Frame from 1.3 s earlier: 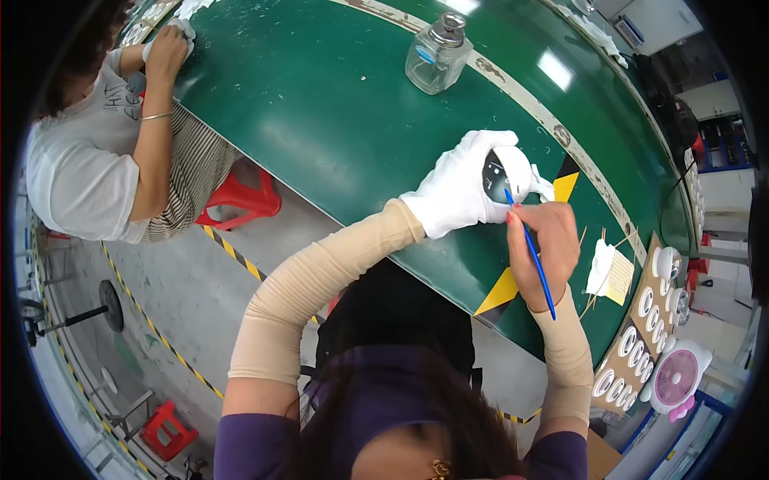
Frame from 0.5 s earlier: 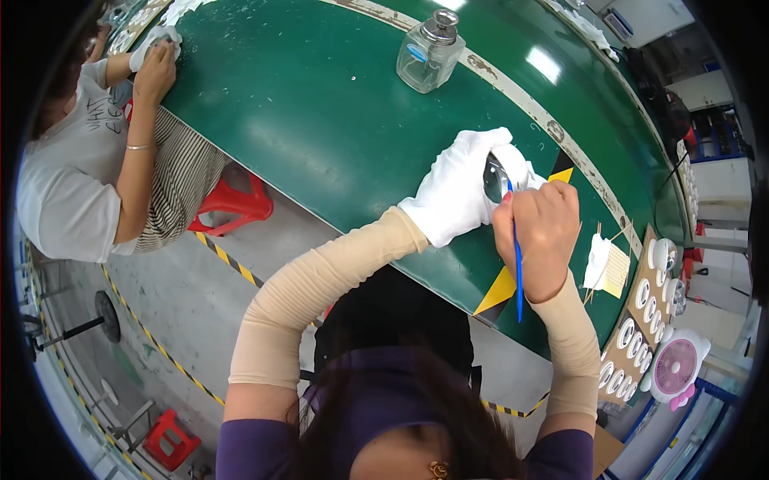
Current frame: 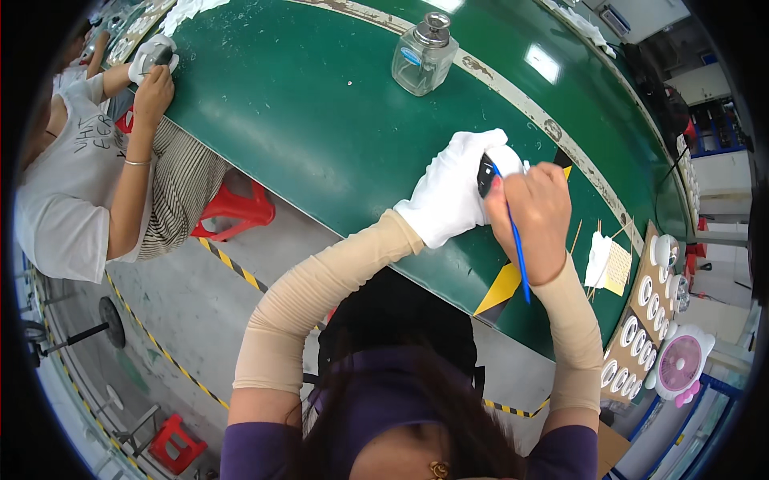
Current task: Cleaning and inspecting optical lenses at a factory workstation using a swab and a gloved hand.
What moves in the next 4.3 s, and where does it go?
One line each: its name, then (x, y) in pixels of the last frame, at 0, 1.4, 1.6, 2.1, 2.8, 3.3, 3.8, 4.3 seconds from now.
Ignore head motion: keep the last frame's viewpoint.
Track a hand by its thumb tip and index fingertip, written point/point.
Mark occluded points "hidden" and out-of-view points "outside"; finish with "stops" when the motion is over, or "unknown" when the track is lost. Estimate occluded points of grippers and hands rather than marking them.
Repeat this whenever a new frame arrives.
white dome device with black lens: (499, 169) (493, 171) (488, 183) (489, 177) (493, 181) (487, 180) (488, 179) (479, 176)
blue plastic pry tool: (515, 234) (533, 241) (556, 226) (557, 219) (564, 202) (558, 201) (557, 199) (556, 210)
left hand: (499, 195)/(497, 131) (501, 199)/(484, 132) (501, 212)/(466, 140) (509, 211)/(472, 137) (504, 209)/(491, 140) (501, 208)/(485, 138) (495, 205)/(487, 138) (482, 209)/(492, 139)
right hand: (494, 185)/(508, 198) (504, 205)/(515, 215) (520, 195)/(514, 201) (529, 191)/(525, 183) (536, 178)/(530, 177) (523, 173)/(515, 173) (521, 172)/(513, 175) (518, 185)/(510, 179)

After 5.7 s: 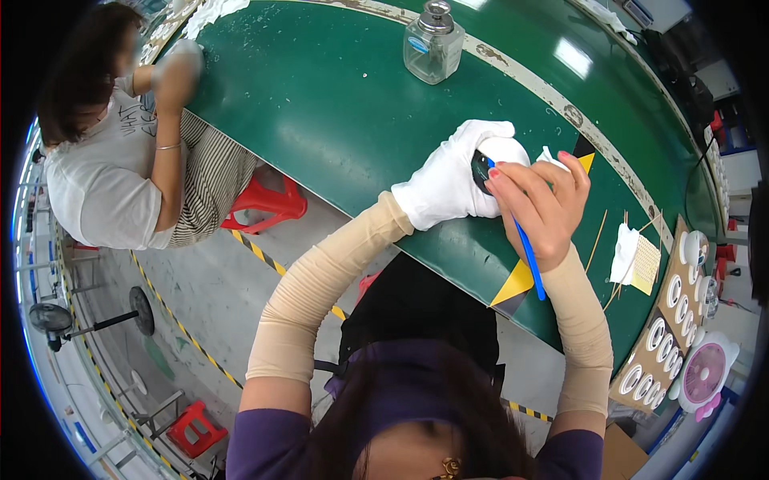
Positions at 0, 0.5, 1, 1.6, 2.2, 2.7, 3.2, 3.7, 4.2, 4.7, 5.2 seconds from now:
blue plastic pry tool: (520, 230) (535, 241) (535, 244) (533, 239) (524, 231) (549, 166) (532, 216) (529, 238) (531, 254) (528, 248) (532, 248)
left hand: (508, 207)/(505, 132) (509, 210)/(507, 134) (508, 210)/(505, 134) (507, 209)/(505, 132) (506, 209)/(505, 130) (507, 207)/(500, 125) (509, 212)/(497, 114) (491, 185)/(510, 176) (506, 205)/(487, 106) (514, 209)/(506, 129) (514, 210)/(507, 127)
right hand: (499, 184)/(497, 177) (511, 196)/(512, 189) (509, 199)/(513, 191) (509, 197)/(512, 192) (501, 187)/(503, 179) (535, 203)/(525, 178) (543, 246)/(538, 221) (525, 252)/(527, 224) (512, 215)/(515, 202) (516, 212)/(508, 194) (518, 213)/(512, 194)

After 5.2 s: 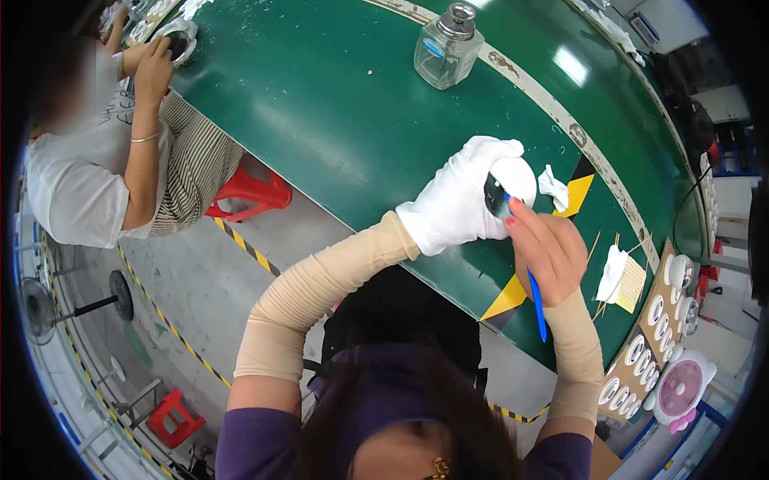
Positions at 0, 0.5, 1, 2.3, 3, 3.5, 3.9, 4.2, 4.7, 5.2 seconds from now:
white dome device with black lens: (509, 186) (510, 183) (509, 182) (504, 200) (499, 199) (495, 198) (494, 202) (494, 205) (492, 205) (491, 198)
blue plastic pry tool: (530, 270) (526, 272) (594, 224) (538, 268) (522, 287) (520, 288) (520, 286) (520, 291) (522, 285) (528, 255)
left hand: (512, 228)/(516, 145) (514, 216)/(502, 142) (519, 219)/(506, 140) (493, 238)/(516, 154) (485, 240)/(501, 167) (491, 232)/(511, 167) (494, 241)/(509, 170) (487, 232)/(514, 171) (494, 245)/(505, 174) (495, 241)/(506, 166)
right hand: (518, 233)/(516, 216) (515, 233)/(513, 216) (541, 219)/(538, 202) (524, 274)/(537, 270) (507, 272)/(517, 271) (505, 247)/(515, 244) (506, 251)/(516, 242) (501, 251)/(519, 243) (508, 246)/(515, 237) (506, 223)/(524, 215)

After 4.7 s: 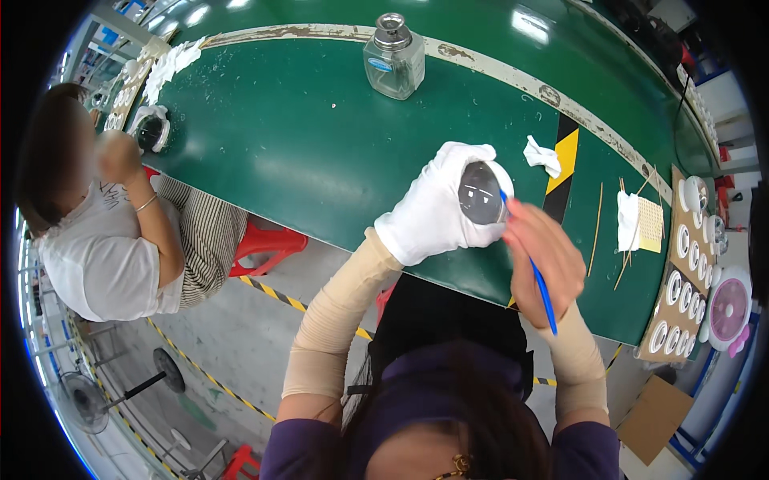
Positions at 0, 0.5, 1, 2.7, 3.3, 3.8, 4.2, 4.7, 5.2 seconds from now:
blue plastic pry tool: (532, 263) (530, 231) (535, 259) (537, 247) (535, 240) (542, 247) (535, 236) (533, 273) (527, 277)
left hand: (498, 230)/(487, 157) (498, 225)/(486, 149) (498, 229)/(486, 152) (501, 222)/(485, 147) (504, 223)/(484, 146) (506, 222)/(484, 144) (494, 211)/(481, 146) (502, 223)/(481, 147) (491, 225)/(487, 141)
right hand: (510, 228)/(512, 218) (500, 207)/(513, 194) (506, 227)/(515, 216) (511, 216)/(513, 209) (512, 214)/(515, 206) (514, 216)/(517, 208) (511, 207)/(515, 198) (519, 240)/(515, 234) (502, 247)/(506, 240)

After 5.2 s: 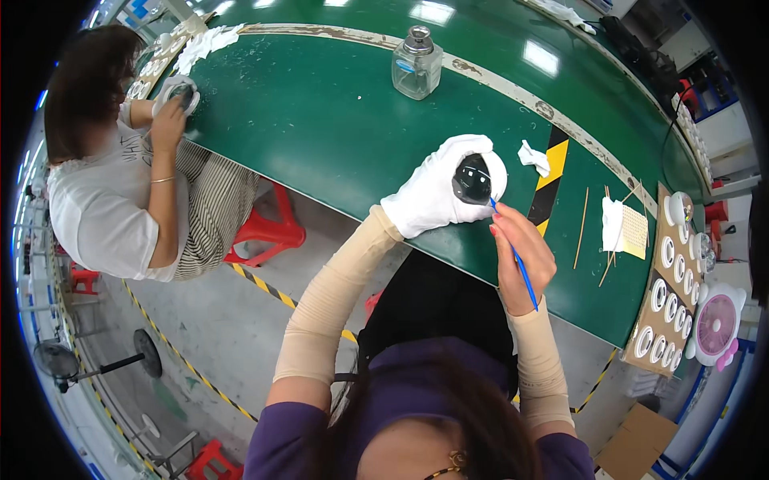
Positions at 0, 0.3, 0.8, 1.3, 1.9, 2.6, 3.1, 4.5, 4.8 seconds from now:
blue plastic pry tool: (517, 253) (512, 248) (507, 230) (516, 245) (517, 243) (504, 241) (504, 249) (503, 257) (501, 256)
left hand: (486, 212)/(487, 137) (492, 208)/(470, 140) (494, 215)/(477, 147) (490, 207)/(476, 142) stops
right hand: (495, 227)/(499, 219) (496, 212)/(499, 205) (494, 200)/(494, 191) (502, 212)/(504, 203) (504, 209)/(503, 199) (491, 205)/(498, 195) (492, 214)/(498, 205) (491, 220)/(496, 209) (488, 220)/(494, 209)

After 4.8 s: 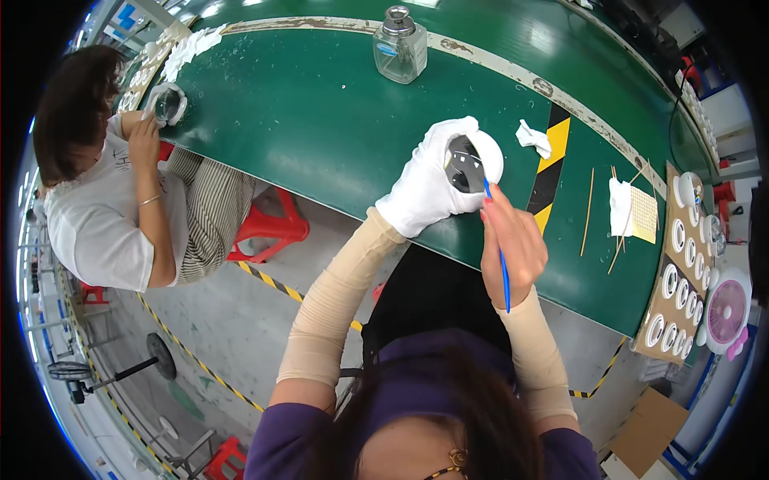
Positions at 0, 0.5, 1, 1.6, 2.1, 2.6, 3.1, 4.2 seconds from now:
white dome device with black lens: (472, 162) (475, 162) (473, 159) (479, 165) (477, 163) (478, 164) (483, 151) (467, 152)
blue plastic pry tool: (501, 246) (502, 244) (494, 231) (498, 240) (493, 219) (536, 188) (330, 100) (286, 103)
thin wooden stick: (588, 212) (588, 212) (588, 212) (588, 212) (588, 212) (588, 212) (588, 212) (562, 203)
left hand: (480, 188)/(467, 123) (487, 196)/(473, 121) (483, 197)/(469, 122) (488, 199)/(471, 122) (488, 198)/(471, 122) (491, 201)/(474, 125) (486, 189)/(497, 153) (485, 194)/(454, 123)
right hand: (486, 207)/(491, 195) (489, 206)/(495, 191) (482, 196)/(486, 178) (489, 210)/(487, 195) (481, 190)/(480, 172) (507, 168)/(503, 155) (305, 103)/(317, 112) (572, 200)/(566, 190)

